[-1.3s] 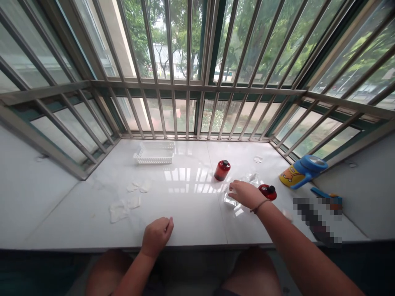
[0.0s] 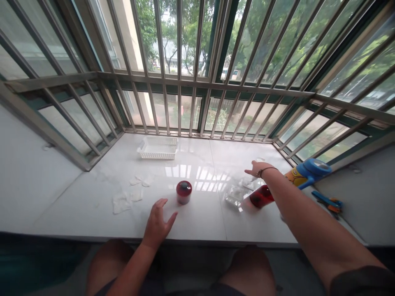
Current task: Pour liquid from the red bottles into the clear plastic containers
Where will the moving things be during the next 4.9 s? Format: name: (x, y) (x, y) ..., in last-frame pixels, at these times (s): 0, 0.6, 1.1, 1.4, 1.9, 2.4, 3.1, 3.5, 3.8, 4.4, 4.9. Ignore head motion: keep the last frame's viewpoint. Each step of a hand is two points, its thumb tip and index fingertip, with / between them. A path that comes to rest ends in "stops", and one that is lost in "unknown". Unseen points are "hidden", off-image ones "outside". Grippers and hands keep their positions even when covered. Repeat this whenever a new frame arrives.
red bottle: (183, 192) (183, 192) (183, 192) (185, 190) (164, 197) (174, 201) (176, 200) (175, 200) stops
clear plastic container: (235, 197) (235, 197) (232, 195) (232, 190) (233, 184) stops
clear plastic container: (248, 183) (205, 182) (196, 189) (196, 189) (195, 198) (214, 217) (210, 214) (211, 212) (210, 214) (210, 216) (211, 218)
small black bottle cap: (184, 186) (184, 186) (184, 186) (185, 185) (162, 194) (171, 194) stops
white pump dispenser top: (229, 176) (207, 177) (196, 183) (196, 183) (197, 192) (219, 212) (216, 209) (217, 208) (216, 209) stops
left hand: (175, 212)/(168, 200) (174, 211)/(169, 203) (183, 206)/(172, 190) (194, 193)/(188, 180) (172, 200)/(169, 185) (178, 193)/(178, 191) (177, 194)/(178, 189) (176, 194)/(177, 193) (176, 193)/(173, 192) (178, 194)/(172, 188) (171, 195)/(172, 191)
right hand: (242, 171)/(251, 166) (208, 181)/(207, 172) (239, 203)/(227, 188) (220, 188)/(217, 174) (191, 194)/(189, 190) (212, 209)/(209, 204) stops

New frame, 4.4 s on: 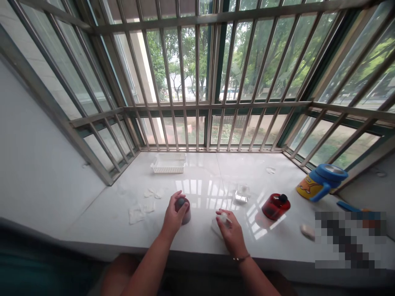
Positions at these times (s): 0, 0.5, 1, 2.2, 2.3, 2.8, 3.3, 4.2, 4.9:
clear plastic container: (218, 224) (219, 227) (218, 226) (218, 225) (218, 225) (218, 225) (219, 224) (219, 225) (222, 235)
small black bottle cap: (180, 202) (182, 202) (181, 203) (181, 202) (181, 201) (183, 202) (177, 197) (160, 210) (160, 210)
white pump dispenser top: (223, 218) (223, 219) (223, 218) (223, 217) (223, 217) (224, 217) (224, 217) (223, 218) (223, 228)
left hand: (186, 202)/(181, 197) (179, 202)/(181, 200) (186, 204)/(182, 195) (182, 205)/(184, 197) (182, 205)/(184, 198) (187, 205)/(186, 201) (181, 199)/(178, 194) (208, 232)/(209, 230) (220, 244)/(223, 222)
right hand: (219, 219)/(217, 213) (219, 219)/(217, 214) (219, 219)/(217, 214) (219, 219)/(217, 213) (219, 219)/(217, 213) (219, 219)/(217, 214) (219, 218)/(217, 213) (218, 218)/(217, 213) (218, 230)/(215, 223)

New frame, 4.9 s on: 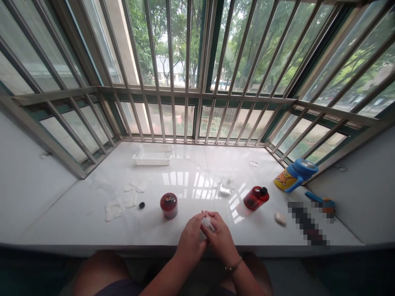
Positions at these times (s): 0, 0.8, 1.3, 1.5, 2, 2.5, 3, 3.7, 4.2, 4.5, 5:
white pump dispenser top: (207, 222) (207, 223) (207, 223) (208, 223) (205, 225) (209, 221) (215, 221) (185, 238) (124, 207) (121, 209) (120, 210)
left hand: (203, 237)/(206, 215) (204, 238)/(205, 220) (208, 239)/(203, 214) (207, 239)/(205, 216) (206, 241)/(205, 216) (207, 242)/(204, 216) (208, 240)/(205, 214) (185, 241)/(191, 237) (132, 207)/(127, 206) (117, 208)/(117, 204) (161, 211)/(153, 193)
right hand: (202, 224)/(199, 217) (206, 231)/(205, 220) (206, 227)/(205, 214) (208, 229)/(208, 212) (222, 221)/(223, 210) (208, 225)/(213, 209) (214, 225)/(222, 210) (190, 244)/(192, 233) (187, 264)/(189, 247) (196, 263)/(198, 248) (202, 255)/(199, 245)

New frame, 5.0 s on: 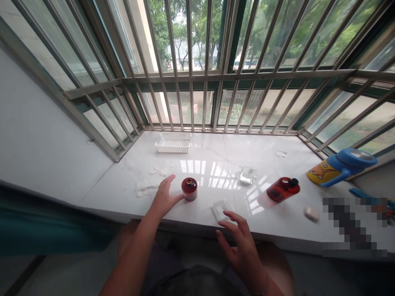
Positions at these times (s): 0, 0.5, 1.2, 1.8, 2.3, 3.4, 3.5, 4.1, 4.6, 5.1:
red bottle: (189, 189) (196, 203) (245, 240) (250, 212) (237, 204) (239, 201) stops
clear plastic container: (221, 210) (221, 210) (221, 210) (219, 207) (210, 207) (211, 209) stops
left hand: (182, 193)/(174, 176) (202, 218)/(205, 193) (215, 220)/(212, 192) (223, 219)/(216, 198) (215, 218)/(209, 194) (218, 220)/(212, 197) stops
right hand: (222, 234)/(219, 224) (229, 234)/(228, 217) (242, 263)/(235, 224) (241, 215)/(253, 200) (236, 206)/(236, 192) (241, 204)/(233, 190) stops

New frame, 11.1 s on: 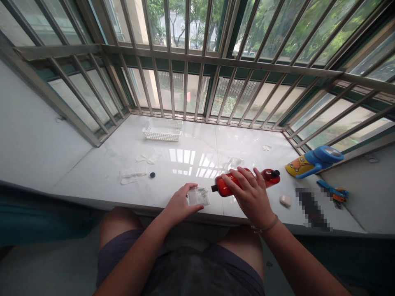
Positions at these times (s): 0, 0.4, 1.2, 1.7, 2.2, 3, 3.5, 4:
red bottle: (235, 183) (234, 183) (235, 182) (235, 181) (234, 180) (234, 177) (233, 176) (233, 174)

